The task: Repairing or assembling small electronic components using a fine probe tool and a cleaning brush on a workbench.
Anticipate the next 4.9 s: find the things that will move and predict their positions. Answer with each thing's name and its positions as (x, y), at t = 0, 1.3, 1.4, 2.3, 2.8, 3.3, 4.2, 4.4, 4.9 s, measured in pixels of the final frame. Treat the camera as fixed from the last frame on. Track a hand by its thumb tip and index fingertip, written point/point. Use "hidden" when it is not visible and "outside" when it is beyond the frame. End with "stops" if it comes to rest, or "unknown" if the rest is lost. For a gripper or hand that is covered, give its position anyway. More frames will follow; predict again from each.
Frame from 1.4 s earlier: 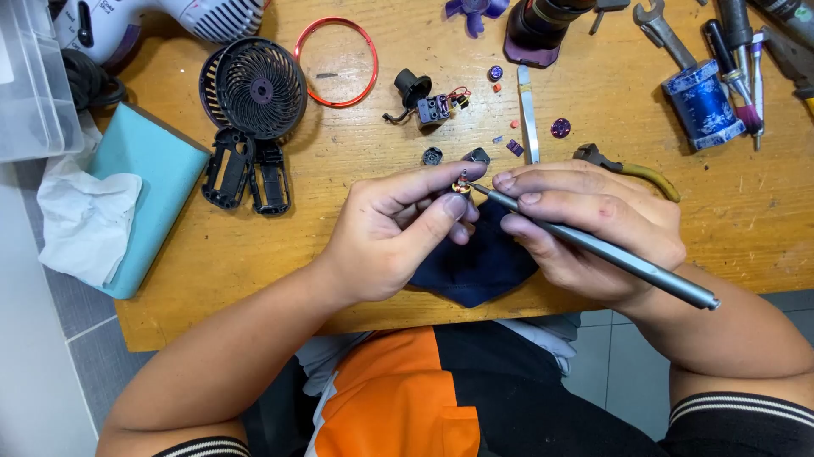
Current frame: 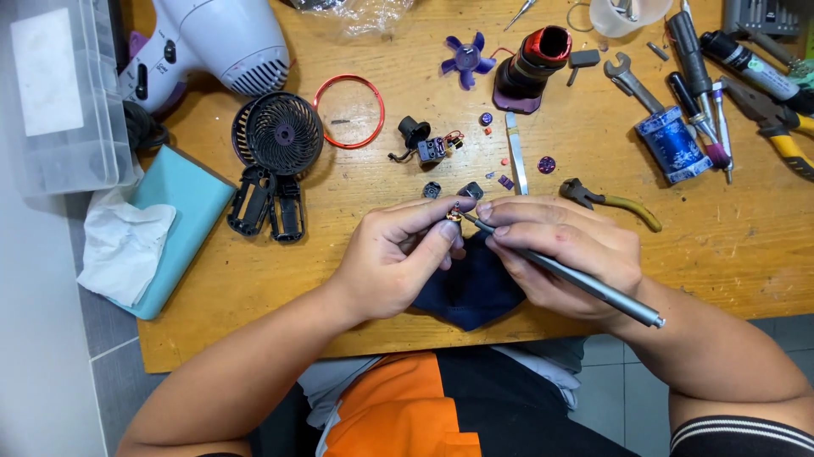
gray pen-shaped probe tool: (565, 272) (569, 276) (570, 277) (580, 277) (575, 274) (566, 274) (568, 276) (564, 278) (555, 284)
left hand: (454, 232)/(473, 204) (458, 235)/(453, 212) (459, 237)/(456, 212) (448, 233)/(454, 214) (452, 236)/(461, 214) (457, 231)/(461, 200) (455, 231)/(453, 215) stops
right hand: (485, 244)/(492, 236) (490, 248)/(498, 237) (488, 249)/(499, 238) (494, 260)/(513, 241) (490, 256)/(509, 239) (482, 250)/(503, 236) (487, 252)/(505, 238) (486, 252)/(502, 238) (481, 254)/(494, 246)

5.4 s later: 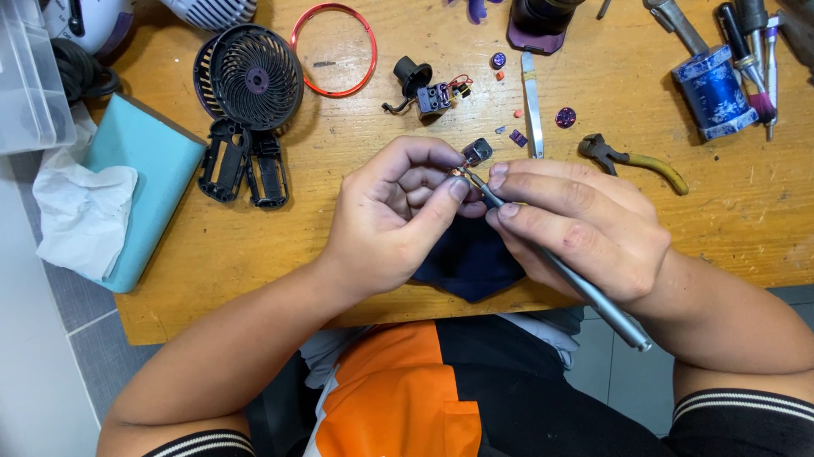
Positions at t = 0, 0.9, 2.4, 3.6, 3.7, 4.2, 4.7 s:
gray pen-shaped probe tool: (560, 263) (554, 266) (545, 276) (538, 281) (546, 276) stops
right hand: (488, 218)/(500, 210) (499, 239)/(497, 224) (500, 248)/(494, 226) (493, 241)/(495, 227) (496, 243)/(494, 226) stops

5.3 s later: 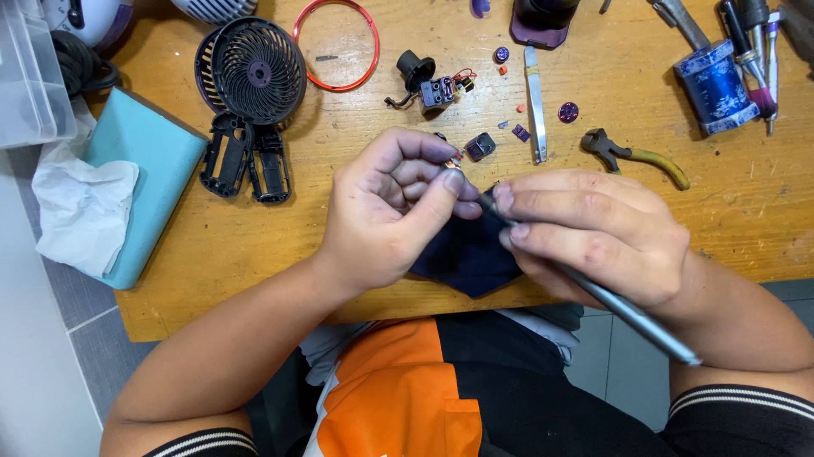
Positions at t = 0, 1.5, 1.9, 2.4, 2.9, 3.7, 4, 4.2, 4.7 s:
small copper-wound motor rotor: (453, 165) (442, 152) (446, 154) (451, 165) (463, 175) (460, 180) stops
gray pen-shaped probe tool: (580, 277) (377, 415) (562, 399) (634, 176) (581, 254) (540, 277) (540, 280) (549, 273) (537, 280)
left hand: (457, 182)/(448, 160) (447, 170)/(443, 150) (451, 171)/(446, 151) (451, 179)/(452, 160) (466, 200)/(451, 181) (469, 199)/(450, 187) (471, 200)/(452, 187) (468, 199)/(454, 173) (464, 199)/(454, 175)
right hand: (502, 241)/(511, 234) (399, 455)/(416, 425) (550, 391)/(502, 374) (598, 188)/(548, 160) (515, 241)/(522, 214) (505, 257)/(496, 230) (504, 259)/(497, 233) (513, 254)/(505, 233) (506, 250)/(498, 235)

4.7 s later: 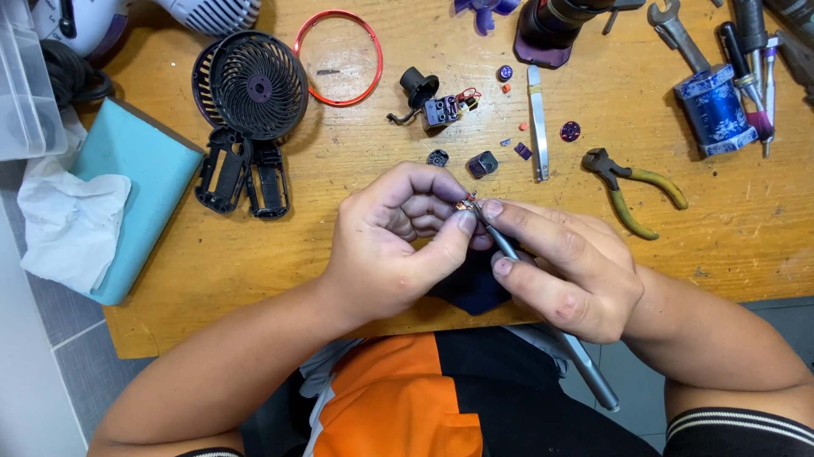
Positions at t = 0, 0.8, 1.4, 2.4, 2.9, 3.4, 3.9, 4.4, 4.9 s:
small copper-wound motor rotor: (464, 204) (460, 208) (460, 205) (459, 204) (459, 204) (460, 201) (461, 199) (447, 189) (478, 215)
gray pen-shaped probe tool: (546, 310) (540, 314) (543, 310) (544, 309) (551, 307) (554, 306) (551, 304) (640, 249) (566, 224)
left hand: (472, 224)/(463, 201) (466, 221)/(462, 205) (460, 214)/(456, 199) (458, 210)/(456, 194) (459, 210)/(459, 192) (461, 210)/(466, 191) (462, 210)/(469, 188) (452, 204)/(453, 178) (475, 226)/(472, 205)
right hand: (514, 277)/(507, 263) (510, 282)/(498, 265) (512, 279)/(503, 270) (511, 287)/(500, 263) (518, 294)/(502, 263) (514, 283)/(507, 261) (518, 290)/(505, 261) (585, 214)/(548, 206) (494, 220)/(493, 197)

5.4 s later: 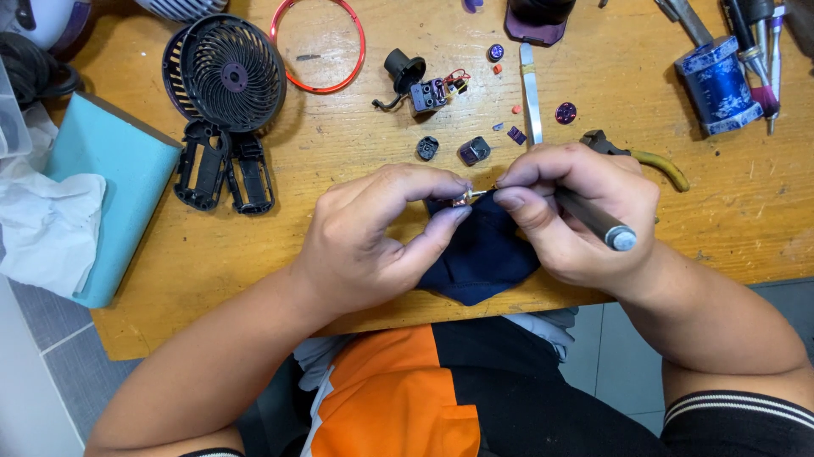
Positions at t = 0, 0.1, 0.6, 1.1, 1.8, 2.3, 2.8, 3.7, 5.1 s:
small copper-wound motor rotor: (466, 198) (466, 199) (449, 193) (453, 196) (409, 159) (465, 219) (473, 218) (461, 200) (485, 220)
gray pen-shaped probe tool: (584, 212) (578, 214) (589, 152) (580, 151) (514, 186) (530, 156) (629, 99) (591, 278) (583, 219)
left hand: (463, 210)/(457, 191) (466, 211)/(460, 192) (457, 202)/(457, 181) (463, 208)/(457, 188) (423, 175)/(412, 140) (471, 233)/(477, 209) (475, 232)/(486, 211) (450, 220)/(473, 188) (481, 237)/(480, 208)
right hand: (503, 192)/(510, 183) (500, 191)/(505, 183) (509, 186)/(498, 186) (509, 187)/(496, 187) (498, 202)/(498, 190) (521, 170)/(527, 157) (597, 92)/(566, 118) (530, 265)/(520, 233) (505, 227)/(549, 211)

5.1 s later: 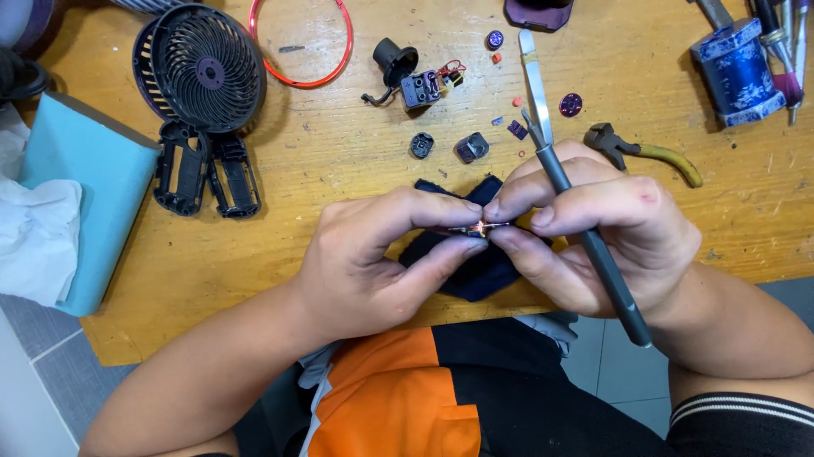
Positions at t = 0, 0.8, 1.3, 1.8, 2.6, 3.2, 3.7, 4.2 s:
small copper-wound motor rotor: (480, 228) (483, 233) (462, 215) (466, 229) (465, 231) (460, 227) (460, 220) (460, 211)
gray pen-shaped probe tool: (585, 228) (579, 247) (637, 264) (652, 296) (624, 307) (618, 303) (608, 298) (582, 303)
left hand: (475, 246)/(474, 216) (471, 250)/(478, 229) (448, 236)/(473, 197) (447, 239)/(488, 213) (447, 239)/(486, 218) (444, 236)/(481, 217) (445, 237)/(478, 208) (447, 226)/(480, 203)
right hand: (501, 235)/(548, 220) (500, 240)/(549, 244) (605, 286)/(578, 221) (603, 301)/(570, 247) (560, 290)/(542, 272) (549, 285)/(526, 266) (541, 284)/(526, 250) (527, 288)/(509, 255)

